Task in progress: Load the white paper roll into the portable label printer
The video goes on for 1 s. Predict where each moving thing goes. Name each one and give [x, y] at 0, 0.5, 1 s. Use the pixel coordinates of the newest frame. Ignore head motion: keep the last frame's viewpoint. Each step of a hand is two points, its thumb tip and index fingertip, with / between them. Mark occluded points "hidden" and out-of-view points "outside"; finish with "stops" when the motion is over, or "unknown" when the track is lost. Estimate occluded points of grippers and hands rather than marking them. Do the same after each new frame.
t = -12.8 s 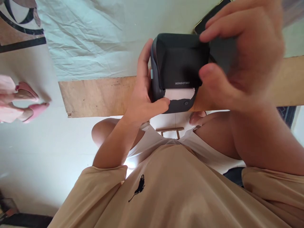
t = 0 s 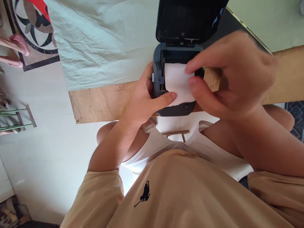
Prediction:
white paper roll: [179, 80] [179, 82] [178, 101]
left hand: [180, 92]/[171, 67] [171, 100]/[157, 48] [168, 72]/[170, 68]

